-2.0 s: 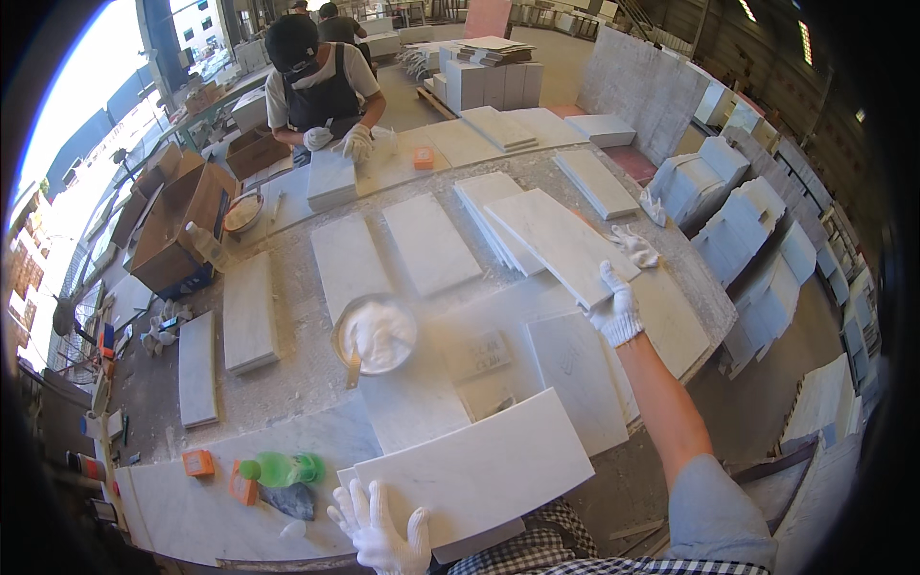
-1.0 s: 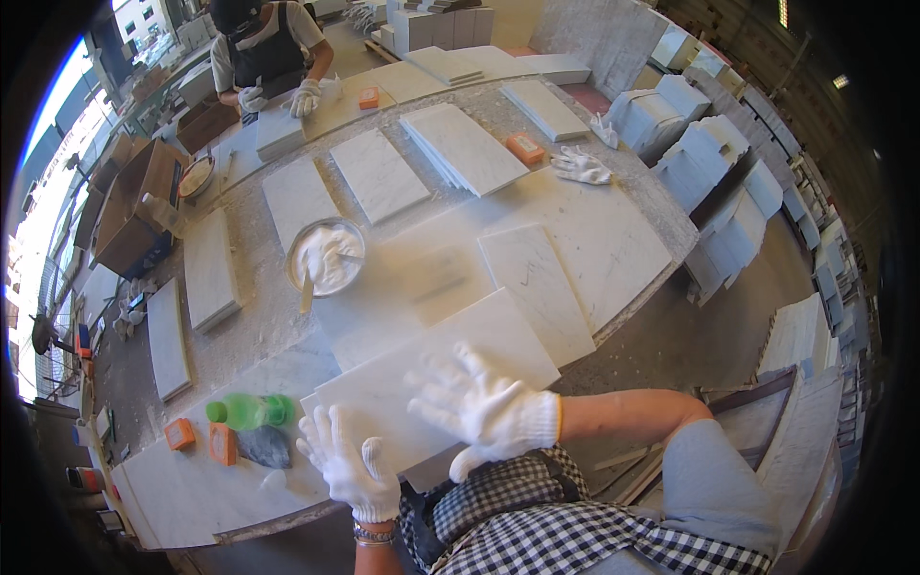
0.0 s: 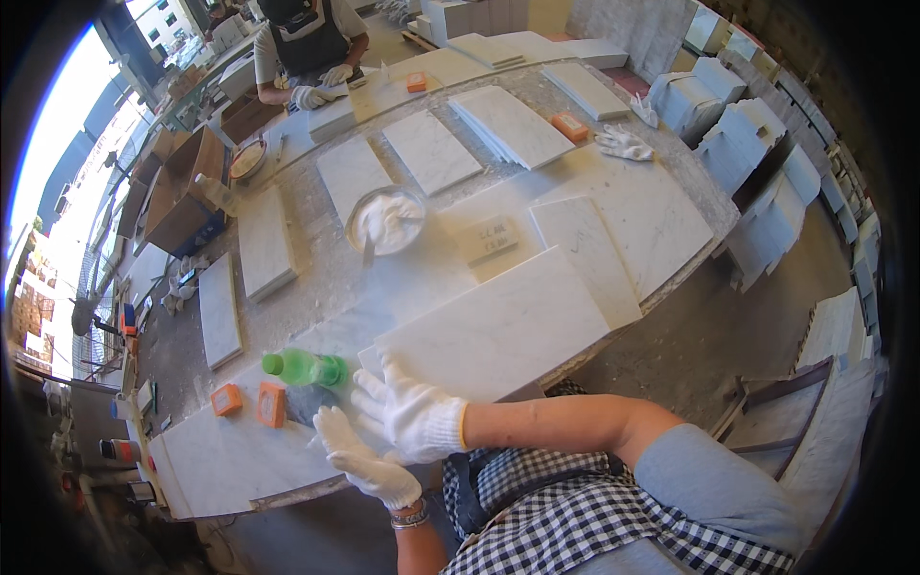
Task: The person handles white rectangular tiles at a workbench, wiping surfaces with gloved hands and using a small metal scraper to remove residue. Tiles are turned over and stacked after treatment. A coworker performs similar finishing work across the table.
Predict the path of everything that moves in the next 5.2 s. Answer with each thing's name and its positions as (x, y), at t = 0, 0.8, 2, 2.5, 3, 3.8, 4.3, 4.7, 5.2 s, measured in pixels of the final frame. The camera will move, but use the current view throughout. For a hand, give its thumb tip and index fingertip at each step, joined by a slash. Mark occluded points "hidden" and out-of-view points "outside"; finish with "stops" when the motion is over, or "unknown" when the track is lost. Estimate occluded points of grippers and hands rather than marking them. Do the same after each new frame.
white marble tile: (492, 333) (483, 337) (491, 388) (490, 361) (502, 341) (491, 340) stops
small metal scraper blade: hidden hidden (524, 277) (572, 249) (566, 267) (540, 294) (562, 306) (550, 286) (543, 294)
left hand: (330, 460)/(323, 416) (409, 399)/(373, 362) (383, 331)/(380, 360) (395, 315)/(382, 344) (416, 300)/(399, 331) (426, 295)/(409, 325) unknown
right hand: (391, 455)/(362, 402) (554, 296)/(567, 248) (517, 309)/(511, 299) (572, 268)/(559, 263) (583, 287)/(569, 270) (548, 313)/(543, 287) (576, 314)/(570, 303) (561, 300)/(557, 293) (555, 305)/(551, 300)

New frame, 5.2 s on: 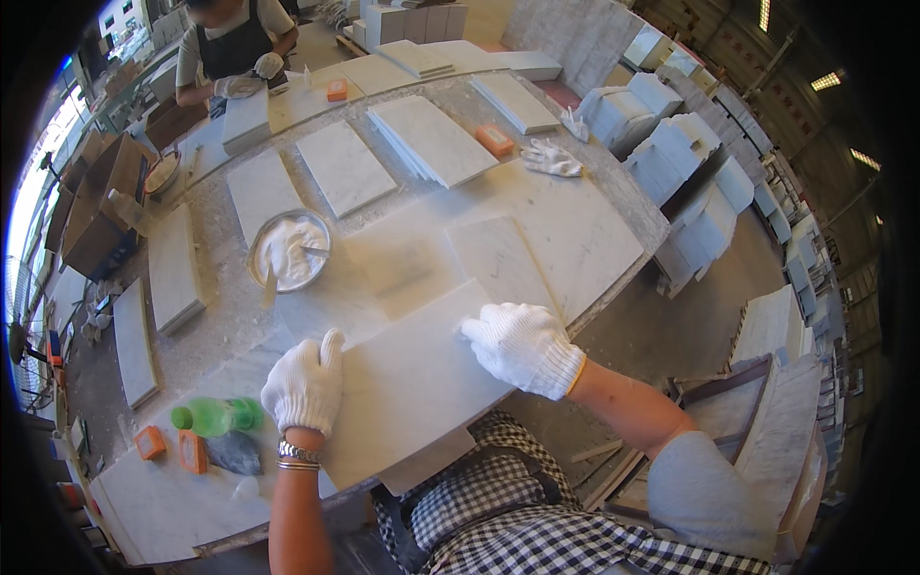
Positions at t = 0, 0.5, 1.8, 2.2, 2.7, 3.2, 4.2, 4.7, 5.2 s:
white marble tile: (410, 377) (412, 377) (404, 377) (414, 369) (407, 385) (426, 410) (391, 440) (398, 438) (427, 408)
left hand: (333, 334)/(317, 366) (334, 335)/(320, 367) (479, 411)/(444, 360) (457, 500)/(434, 472) (343, 485)/(321, 463) (317, 497)/(319, 473) (380, 486)/(360, 455) (372, 474)/(361, 448) (373, 440)/(391, 420)
right hand: (475, 339)/(470, 333) (475, 330)/(472, 323) (518, 301)/(508, 292) (479, 267)/(466, 284) (469, 279)/(465, 269) (533, 355)/(524, 360) (506, 478)/(467, 441) (541, 312)/(512, 324) (596, 396)/(522, 395)

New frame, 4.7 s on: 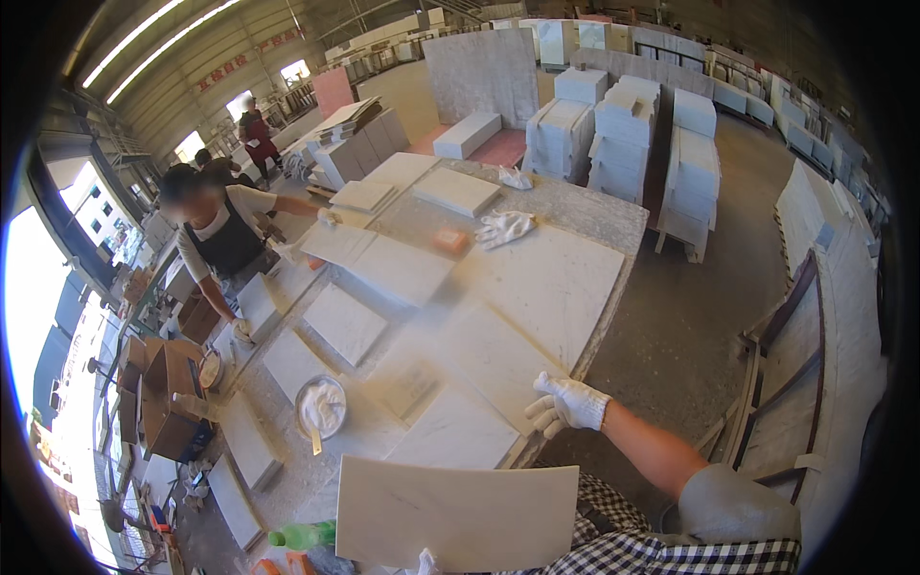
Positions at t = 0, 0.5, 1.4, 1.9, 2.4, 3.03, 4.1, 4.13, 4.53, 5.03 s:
white marble tile: (457, 517) (443, 492) (478, 371) (492, 331) (487, 311) (431, 284) (397, 263) stops
white marble tile with grey veins: (453, 436) (453, 436) (453, 436) (432, 470) (437, 459) (446, 456) (451, 451) (452, 449) (451, 472) (443, 474)
left hand: (434, 550)/(424, 533) (420, 524)/(436, 505) (411, 491)/(379, 472) (415, 499)/(377, 483) (418, 507)/(379, 488) (423, 512)/(379, 493) (423, 511)/(381, 491) (422, 510)/(380, 490) (415, 514)/(378, 495) (406, 500)/(370, 486)
right hand: (543, 371)/(532, 388) (603, 427)/(547, 449) (579, 389)/(554, 381) (580, 349)/(570, 356) (574, 335)/(567, 338) (503, 296)/(499, 298) (440, 281)/(442, 299) (438, 280)/(440, 296) (447, 299)/(458, 298) (484, 357)/(482, 321)

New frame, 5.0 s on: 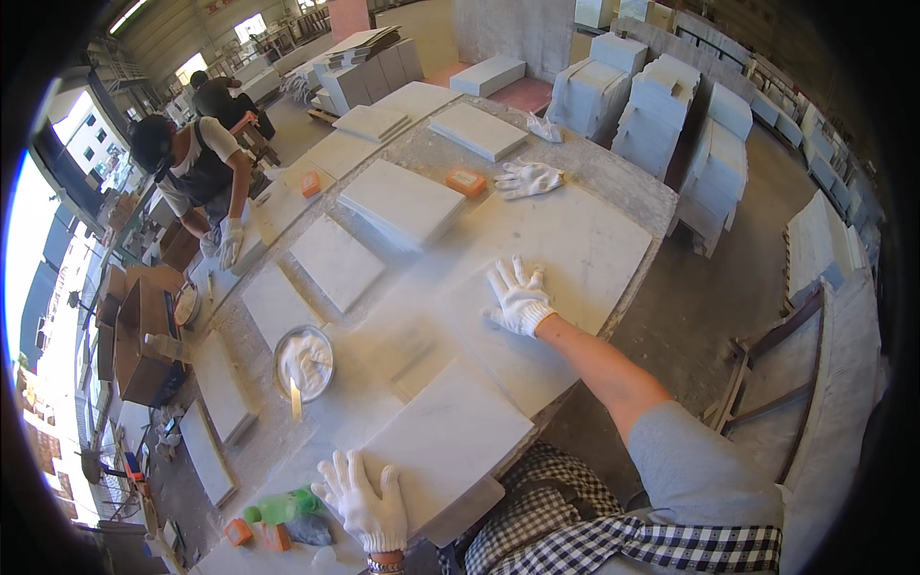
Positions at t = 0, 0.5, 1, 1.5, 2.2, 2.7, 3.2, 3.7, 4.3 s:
left hand: (391, 474)/(353, 456) (535, 441)/(496, 395) (387, 548)/(348, 541) outside/(332, 569) (351, 572)/(328, 542) (358, 570)/(337, 542) (346, 566)/(323, 535) outside/(324, 549) (466, 520)/(420, 493)
right hand: (487, 318)/(490, 277) (522, 348)/(517, 321) (475, 400)/(470, 338) (413, 551)/(366, 507) outside/(381, 538) (530, 383)/(558, 316) (377, 486)/(357, 426) (437, 507)/(407, 445) (469, 415)/(471, 352)

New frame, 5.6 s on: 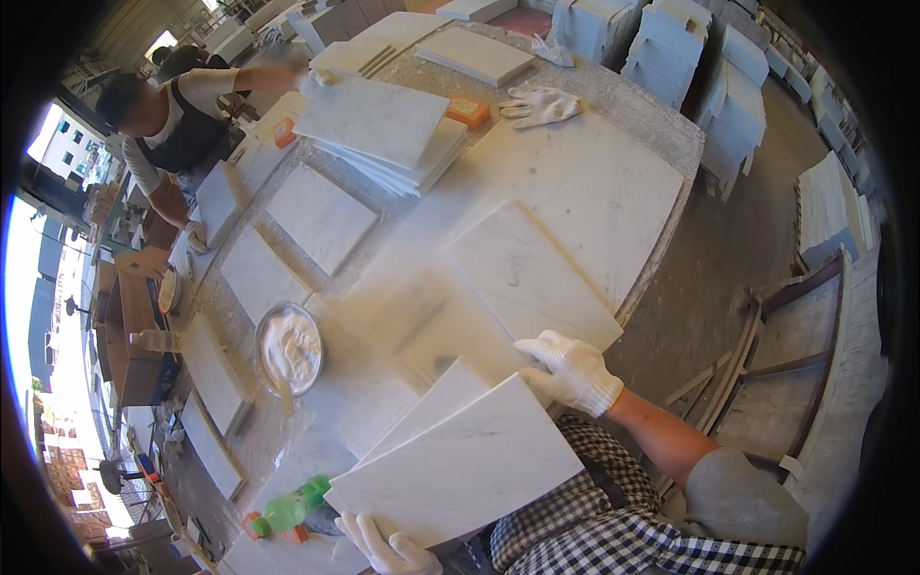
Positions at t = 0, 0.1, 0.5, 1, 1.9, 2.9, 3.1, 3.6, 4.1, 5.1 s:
white marble tile with grey veins: (460, 467) (461, 471) (462, 480) (445, 477) stops
long metal blade: (306, 346) (306, 346) (306, 346) (306, 346) (302, 335) (323, 347) (336, 387) (416, 472) (428, 474) (409, 479)
small translucent glue bottle: (340, 549) (340, 549) (340, 549) (340, 549) (340, 549) (338, 547) (337, 547) (348, 573) (342, 572) (363, 543)
left hand: (394, 533)/(363, 516) (396, 538)/(363, 522) (405, 549)/(368, 527) (414, 514)/(379, 502) (363, 527)/(336, 543) (361, 528)/(361, 526) (364, 531)/(362, 529) (380, 556)/(377, 547) (392, 551)/(380, 543) (410, 517)/(396, 514)
right hand: (522, 375)/(518, 345) (508, 378)/(503, 349) (477, 376)/(463, 362) (512, 319)/(500, 296) (338, 313)/(321, 300) (358, 331)/(355, 316) (382, 367)/(378, 349) (460, 450)/(448, 432) (476, 464)/(458, 443) (463, 492)/(437, 472)

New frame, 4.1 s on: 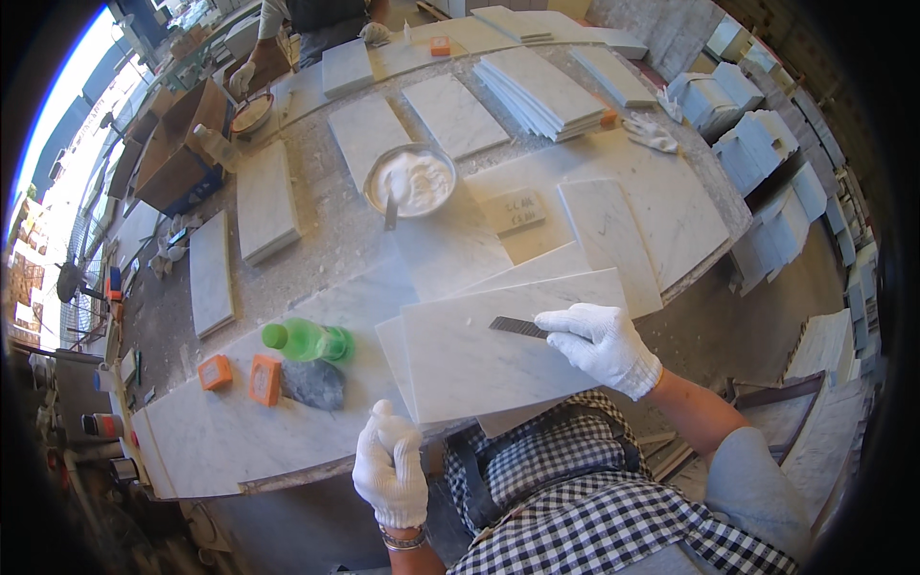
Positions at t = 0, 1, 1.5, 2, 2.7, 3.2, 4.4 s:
long metal blade: (519, 328) (488, 334) (484, 327) (485, 322) (516, 306) (517, 304) (617, 262)
small translucent glue bottle: (382, 411) (453, 362) (455, 359) (457, 356) (465, 344) (463, 342) (346, 412)
left hand: (407, 429)/(391, 419) (457, 386)/(436, 383) (457, 383)/(438, 379) (451, 381)/(433, 382) (457, 368)/(431, 383) (448, 364)/(425, 373) (344, 414)/(334, 409)
right hand: (552, 343)/(541, 318) (523, 374)/(508, 344) (521, 370)/(506, 337) (517, 366)/(504, 335) (540, 353)/(540, 321) (538, 351)/(537, 317) (606, 285)/(595, 275)

